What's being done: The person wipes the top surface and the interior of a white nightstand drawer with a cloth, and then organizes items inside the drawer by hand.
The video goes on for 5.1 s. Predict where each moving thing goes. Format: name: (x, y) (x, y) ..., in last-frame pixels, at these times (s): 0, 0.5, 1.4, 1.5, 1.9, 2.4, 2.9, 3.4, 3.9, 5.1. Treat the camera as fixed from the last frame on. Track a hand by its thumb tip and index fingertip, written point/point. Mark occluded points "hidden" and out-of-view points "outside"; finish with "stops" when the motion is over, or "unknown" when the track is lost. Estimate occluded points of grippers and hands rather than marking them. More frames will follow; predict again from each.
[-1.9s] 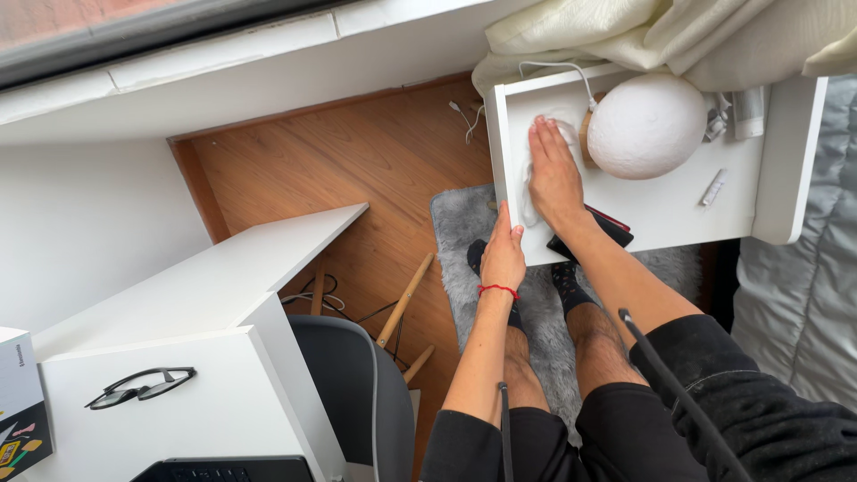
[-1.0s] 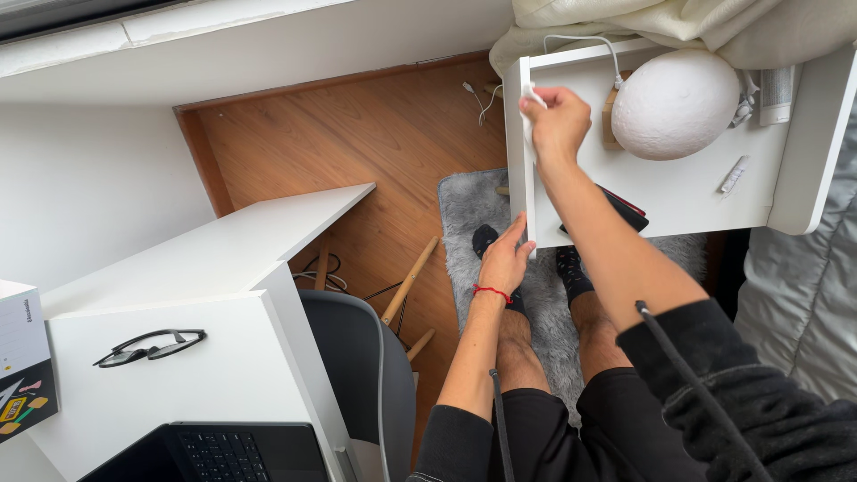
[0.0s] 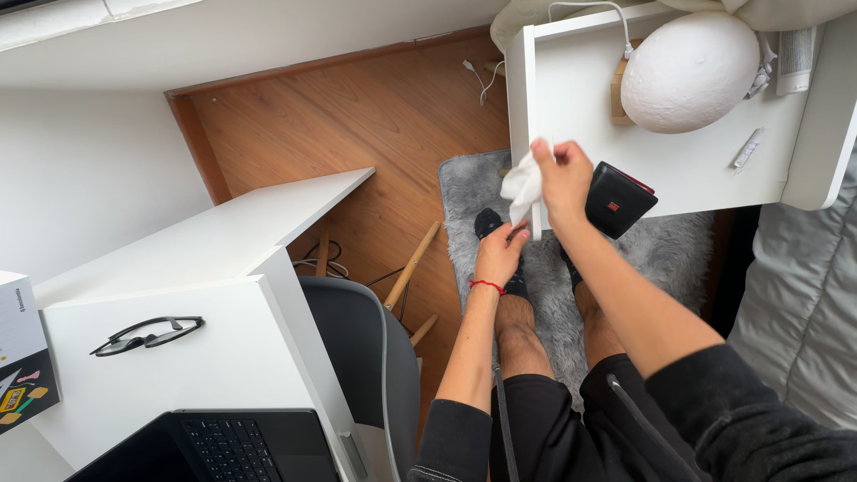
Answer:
white cleaning wipe: (522, 185) (553, 188) (570, 212) (575, 191) (575, 208) (639, 233) (569, 158) (750, 199) (744, 198) hidden
black wallet with red trim: (616, 201) (616, 201) (616, 201) (616, 201) (616, 201) (759, 179) (625, 89) (580, 105) stops
left hand: (524, 234)/(521, 223) (502, 228)/(504, 218) (522, 228)/(523, 208) (518, 232)/(519, 210) (522, 241)/(523, 223) (534, 246)/(523, 220) (547, 257)/(542, 260) (602, 252)/(593, 244) (635, 241)/(623, 233) (647, 246)/(636, 242)
right hand: (537, 144)/(543, 159) (561, 181)/(563, 167) (572, 220)/(574, 185) (589, 193)/(593, 159) (589, 234)/(571, 217) (655, 209)/(675, 178) (590, 145)/(599, 124) (738, 223)/(734, 190) (724, 218)/(724, 182) (769, 50)/(791, 12)

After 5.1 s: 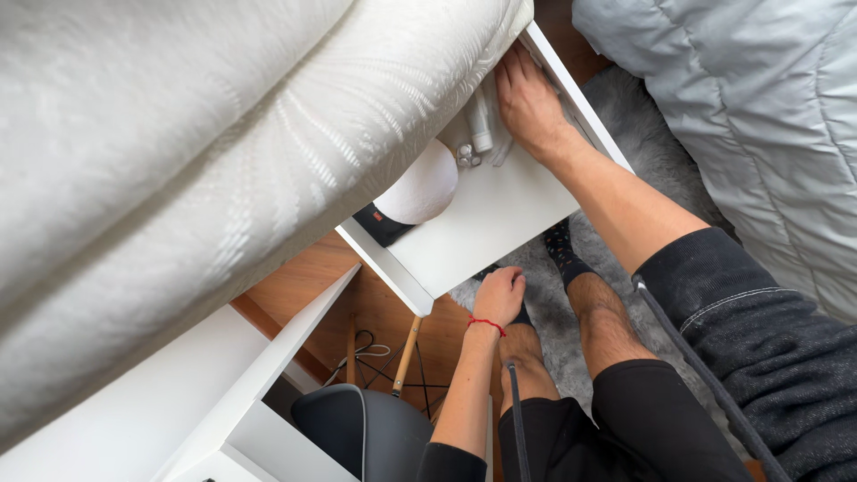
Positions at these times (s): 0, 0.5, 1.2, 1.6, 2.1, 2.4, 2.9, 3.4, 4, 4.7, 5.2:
white cleaning wipe: hidden (578, 190) (550, 106) (518, 26) (605, 183) (593, 201) (440, 279) (532, 251) hidden hidden (583, 184)
left hand: (521, 277)/(520, 272) (515, 274)/(513, 269) (535, 262)/(532, 253) (533, 274)/(529, 267) (546, 296)/(544, 287) (537, 349)/(534, 336) (524, 380)/(524, 368) (521, 380)/(521, 370) (518, 363)/(518, 355) (528, 354)/(528, 347) (527, 368)/(530, 367)
right hand: (506, 86)/(500, 52) (598, 198)/(584, 167) (568, 92)/(565, 80) (525, 29)/(506, 17) (621, 180)/(616, 165) (594, 214)/(581, 205) (450, 300)/(426, 291) (544, 247)/(533, 236) (506, 231)/(502, 225) (497, 255)/(483, 243) (597, 180)/(597, 174)

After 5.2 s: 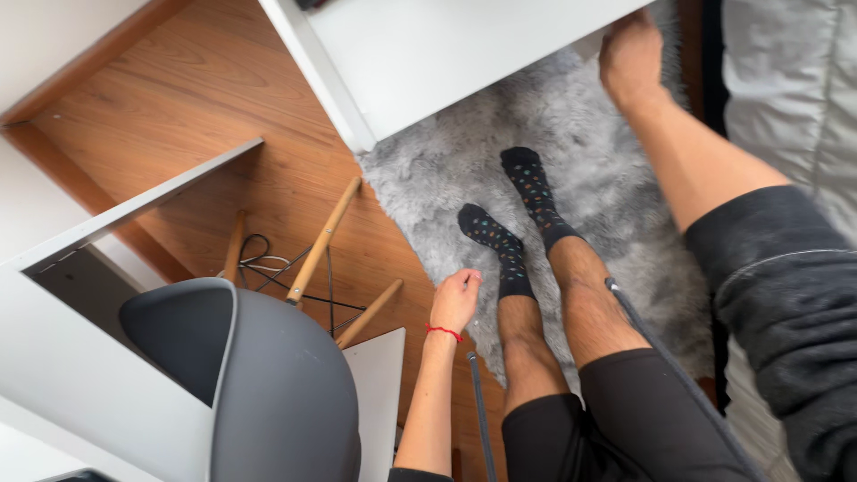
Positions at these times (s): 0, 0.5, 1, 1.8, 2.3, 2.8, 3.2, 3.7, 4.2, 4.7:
white cleaning wipe: (592, 43) (629, 21) (375, 116) (379, 169) (321, 21) outside outside outside (396, 130) (658, 157)
left hand: (476, 275)/(477, 277) (486, 276)/(486, 273) (488, 293)/(490, 289) (460, 304)/(463, 296) (430, 303)/(433, 295) (407, 248)/(414, 238) (407, 243)/(414, 235) (414, 262)/(421, 253) (433, 306)/(438, 295) (506, 317)/(503, 303)
right hand: (613, 39)/(615, 30) (653, 23)/outside (398, 149)/(375, 141) (373, 120)/(371, 104) outside unknown

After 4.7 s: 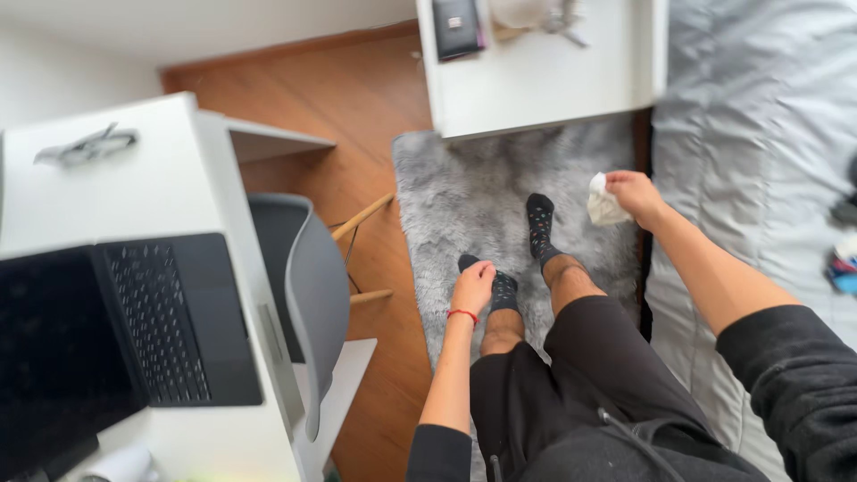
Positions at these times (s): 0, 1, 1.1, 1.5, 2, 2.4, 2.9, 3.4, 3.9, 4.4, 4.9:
white cleaning wipe: (604, 201) (728, 165) (728, 153) (689, 62) (587, 56) (586, 45) (582, 16) (563, 143) (580, 148) (602, 137) (756, 100)
left hand: (492, 267)/(491, 264) (669, 186)/(657, 180) (669, 172)/(658, 166) (639, 70)/(621, 62) outside outside/(617, 11) outside/(614, 11) outside/(609, 22) outside/(617, 14) (628, 71)/(621, 41) (718, 114)/(693, 93)
right hand: (602, 191)/(597, 186) (760, 160)/(746, 155) (762, 147)/(747, 143) (725, 56)/(702, 55) (608, 45)/(595, 45) (617, 24)/(603, 22) outside (582, 130)/(566, 142) (599, 135)/(585, 132) (619, 129)/(602, 132) (794, 96)/(758, 93)

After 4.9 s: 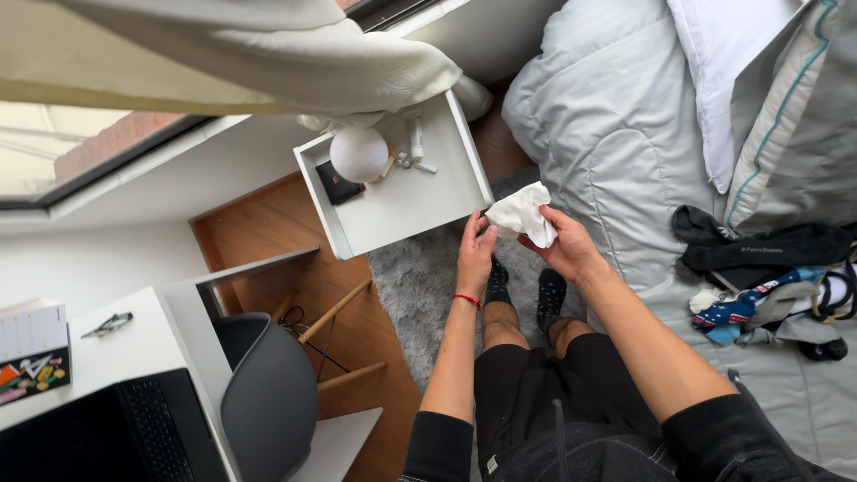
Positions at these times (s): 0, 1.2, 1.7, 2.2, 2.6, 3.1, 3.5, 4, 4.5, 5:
white cleaning wipe: (522, 214) (337, 440) (430, 345) (466, 238) (436, 193) stops
left hand: (495, 231)/(483, 212) (340, 468)/(342, 454) (362, 427)/(369, 417) (392, 366)/(398, 361) (400, 335)/(405, 333) (443, 253)/(451, 247) (542, 350)/(554, 336) outside outside outside
right hand: (546, 208)/(527, 207) (343, 475)/(338, 452) (426, 351)/(435, 332) (479, 242)/(485, 232) (478, 194)/(486, 171) (531, 222)/(537, 202) (642, 425)/(652, 399) outside outside outside

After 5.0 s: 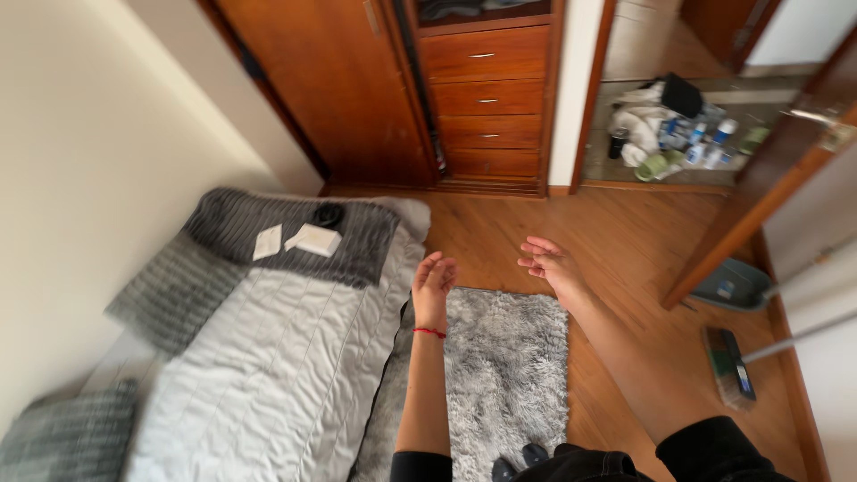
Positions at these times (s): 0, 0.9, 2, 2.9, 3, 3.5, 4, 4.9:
left hand: (437, 263)/(439, 256) (521, 229)/(526, 225) (453, 138)/(453, 137) (396, 165)/(391, 166) (415, 174)/(408, 176) (539, 189)/(526, 196) (588, 157)/(568, 168) (657, 164)/(629, 181)
right hand: (537, 256)/(528, 240) (616, 248)/(617, 228) (516, 122)/(510, 123) (397, 140)/(387, 148) (406, 149)/(395, 158) (478, 165)/(470, 176) (512, 134)/(505, 146) (532, 144)/(526, 162)

